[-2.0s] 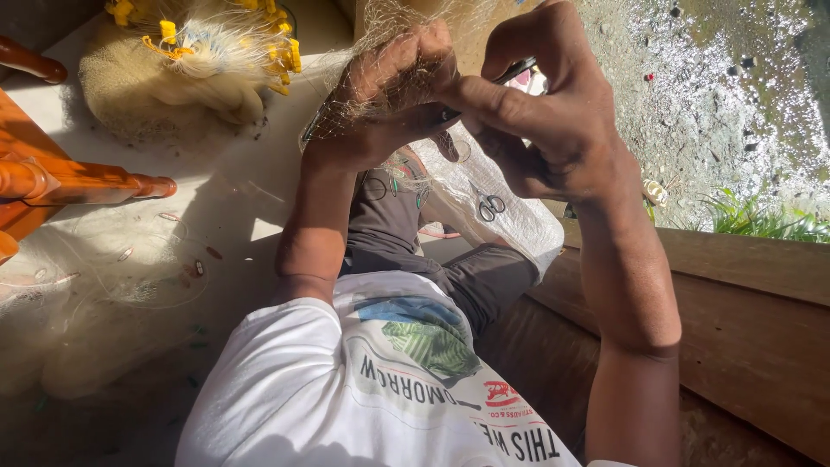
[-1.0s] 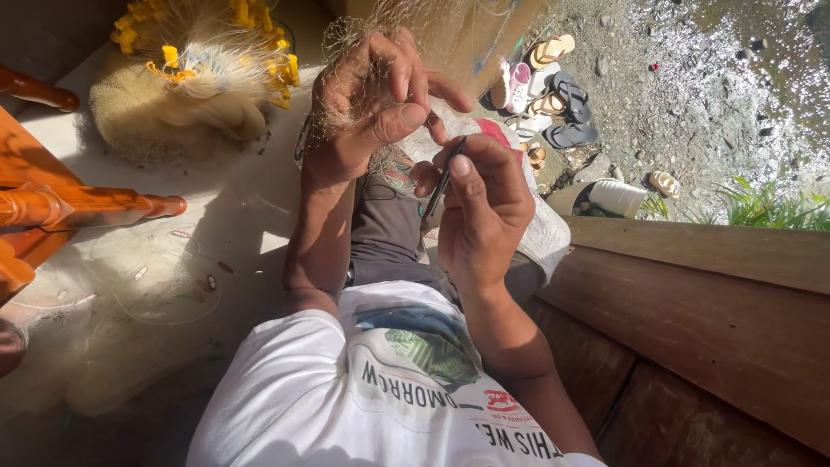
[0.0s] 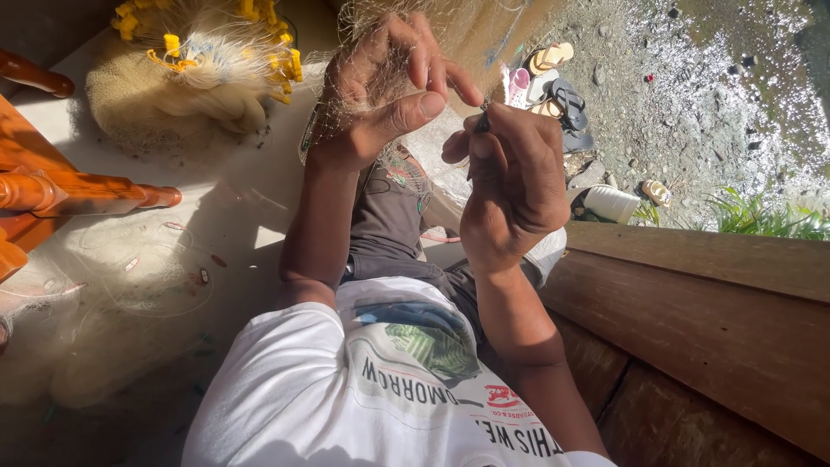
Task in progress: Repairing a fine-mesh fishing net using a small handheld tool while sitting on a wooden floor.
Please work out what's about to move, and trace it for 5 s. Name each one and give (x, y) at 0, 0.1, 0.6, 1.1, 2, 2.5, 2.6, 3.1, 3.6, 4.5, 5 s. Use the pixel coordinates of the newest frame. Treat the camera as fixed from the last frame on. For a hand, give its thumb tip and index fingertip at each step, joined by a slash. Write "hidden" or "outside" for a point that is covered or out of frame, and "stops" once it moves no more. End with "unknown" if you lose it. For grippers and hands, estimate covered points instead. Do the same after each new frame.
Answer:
black netting needle: (482, 123) (490, 122) (511, 131) (536, 143) (556, 152) (621, 171) (623, 175) (638, 219) (522, 238) (531, 94) (539, 73)
left hand: (434, 107)/(412, 83) (438, 106)/(415, 85) (434, 93)/(416, 77) (429, 100)/(425, 87) (412, 109)/(421, 89) (407, 109)/(420, 89) (413, 106)/(418, 92) (420, 127)/(415, 112) (433, 121)/(417, 102) (442, 111)/(416, 88) (409, 99)/(406, 78)
right hand: (486, 142)/(495, 114) (495, 136)/(507, 103) (513, 158)/(496, 134) (549, 195)/(537, 164) (536, 153)/(548, 139) (588, 158)/(597, 150) (599, 160)/(600, 156) (604, 216)/(603, 206) (504, 248)/(505, 250) (480, 80)/(488, 80) (497, 57)/(507, 62)

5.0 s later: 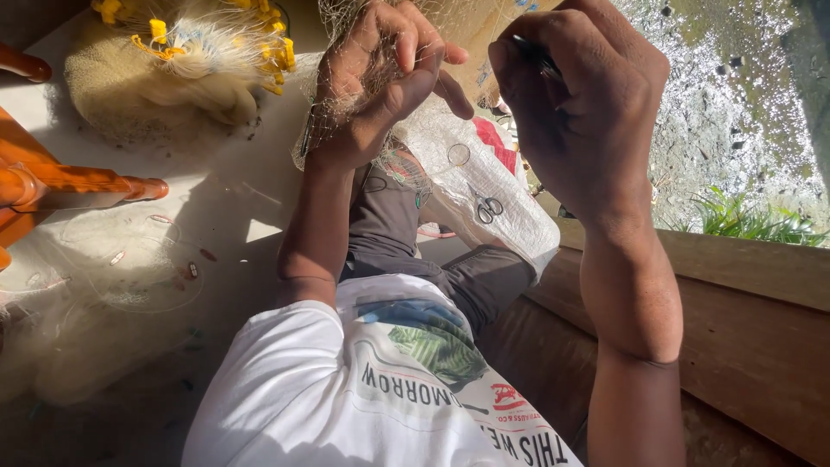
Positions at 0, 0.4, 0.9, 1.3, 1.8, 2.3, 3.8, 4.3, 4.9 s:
black netting needle: (542, 62) (536, 50) (517, 49) (519, 47) (499, 33) (553, 25) (481, 107) (482, 79) hidden
fine-mesh fishing net: (361, 67) (357, 65) (352, 63) (350, 59) (350, 54) (352, 56) (362, 83) (373, 86) (385, 91)
left hand: (408, 88)/(405, 67) (417, 92)/(407, 65) (435, 50)/(408, 52) (388, 89)/(406, 55) (422, 42)/(408, 66) (395, 68)/(434, 27) (441, 93)/(416, 84) (463, 98)/(440, 86) (468, 88)/(462, 74)
right hand: (499, 45)/(510, 51) (496, 41)/(510, 47) (482, 38)/(492, 39) (477, 35)/(486, 38) (475, 30)/(470, 34) outside/(527, 5) (496, 118)/(493, 104) (496, 93)/(523, 45) (373, 283)/(380, 285)

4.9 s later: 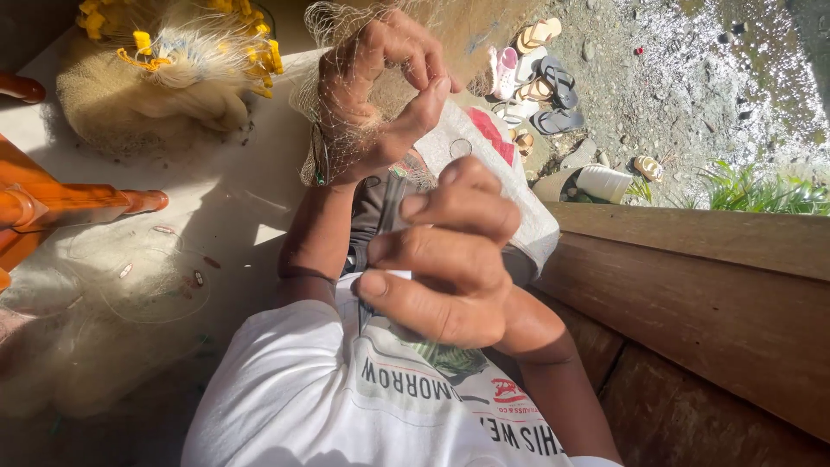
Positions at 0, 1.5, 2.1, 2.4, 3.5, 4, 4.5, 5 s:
black netting needle: hidden (467, 169) (453, 187) (444, 187) (447, 160) (481, 143) (524, 210) (534, 178)
fine-mesh fishing net: (357, 91) (366, 98) (371, 98) (374, 99) (373, 101) (370, 102) (366, 93) (362, 88)
left hand: (444, 82)/(434, 69) (470, 95)/(442, 95) (462, 91)/(432, 90) (464, 88)/(436, 86) (458, 104)/(436, 97) (458, 104)/(434, 97) (446, 95)/(421, 90) (428, 84)/(405, 80)
right hand: (351, 291)/(355, 294) (482, 141)/(489, 82) (459, 168)/(490, 96) (451, 170)/(483, 100) (454, 138)/(479, 97) (491, 148)/(533, 118) (539, 252)/(550, 232) (507, 178)/(519, 155)

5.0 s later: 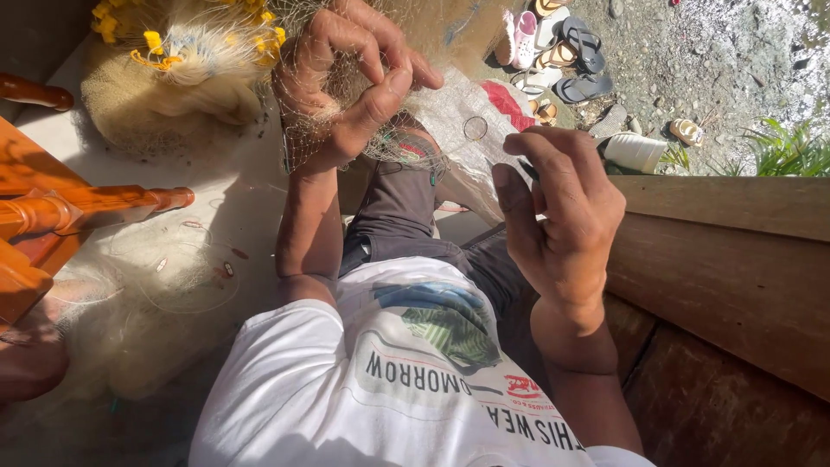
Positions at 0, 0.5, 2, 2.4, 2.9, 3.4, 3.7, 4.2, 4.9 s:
black netting needle: (529, 169) (470, 200) hidden hidden (510, 203) (300, 166) outside (438, 16) (403, 52)
fine-mesh fishing net: (331, 88) (328, 90) (344, 73) (344, 66) (329, 86) (332, 35) (300, 56) (285, 74) (289, 76)
left hand: (403, 76)/(375, 75) (408, 81)/(381, 81) (380, 57)/(324, 49) (397, 60)/(329, 43) (402, 72)/(329, 69) (379, 68)/(310, 68) (349, 76)/(272, 47) (371, 77)/(295, 61) (386, 92)/(303, 66)
right hand: (501, 169)/(510, 144) (459, 202)/(448, 188) (460, 191)/(455, 185) (459, 195)/(453, 186) (483, 210)/(471, 192) (314, 187)/(280, 114) outside (437, 18)/(398, 26) (422, 33)/(411, 28)

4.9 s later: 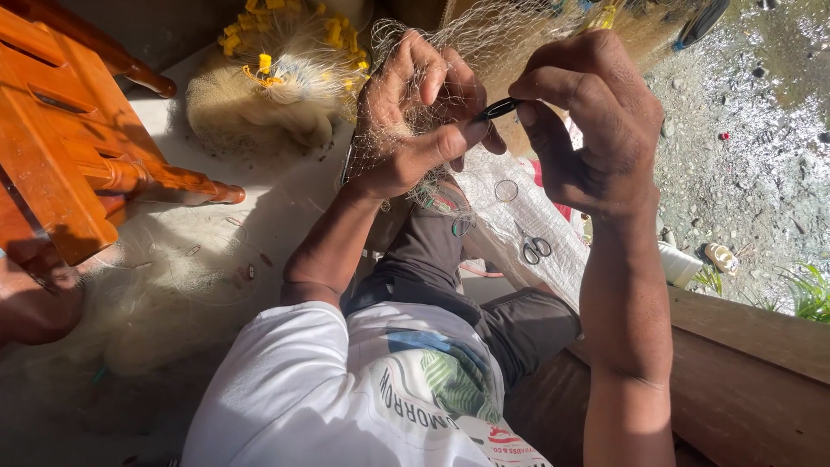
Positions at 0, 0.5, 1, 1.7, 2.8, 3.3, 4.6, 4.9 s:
black netting needle: (501, 108) (501, 114) (527, 143) (573, 194) hidden hidden hidden hidden
fine-mesh fishing net: (409, 104) (411, 102) (421, 107) (424, 93) (430, 112) (435, 120) (437, 131) (452, 128)
left hand: (478, 134)/(423, 99) (474, 117)/(446, 90) (481, 136)/(437, 108) (457, 70)/(439, 77) (479, 110)/(445, 111) (490, 117)/(456, 117) (471, 123)/(476, 85) (505, 132)/(480, 112)
right hand: (519, 97)/(513, 91) (458, 136)/(461, 123) (528, 253)/(532, 258) (608, 321)/(633, 304) (543, 214)/(558, 196) (544, 234)/(548, 224) (553, 257)/(544, 253) (580, 245)/(573, 232)

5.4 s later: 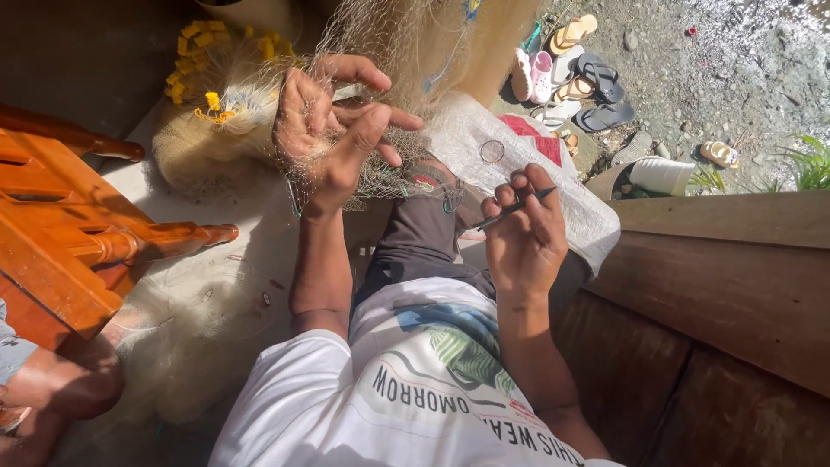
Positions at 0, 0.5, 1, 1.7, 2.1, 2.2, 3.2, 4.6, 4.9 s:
black netting needle: (515, 208) (482, 167) (542, 221) (378, 173) (366, 141) (358, 147) hidden hidden hidden
fine-mesh fishing net: (340, 127) (365, 114) (345, 117) (328, 122) (325, 124) (325, 125) (323, 146) (318, 153) (320, 152)
small black-handled scissors: hidden (527, 196) (527, 196) (527, 196) (527, 196) (527, 196) (524, 209) (435, 175) (437, 172)
left hand: (383, 114)/(335, 97) (393, 88)/(353, 88) (378, 124)/(341, 114) (370, 133)/(322, 131) (352, 117)/(320, 114) (363, 110)/(341, 84) (382, 136)/(344, 148) (397, 143)/(346, 166) (399, 145)/(348, 164)
right hand: (535, 201)/(533, 168) (504, 147)/(494, 128) (551, 234)/(553, 203) (388, 164)/(381, 145) (477, 188)/(483, 171) (537, 191)/(539, 180) (529, 222)/(534, 198) (440, 208)/(452, 157) (442, 210)/(458, 158)

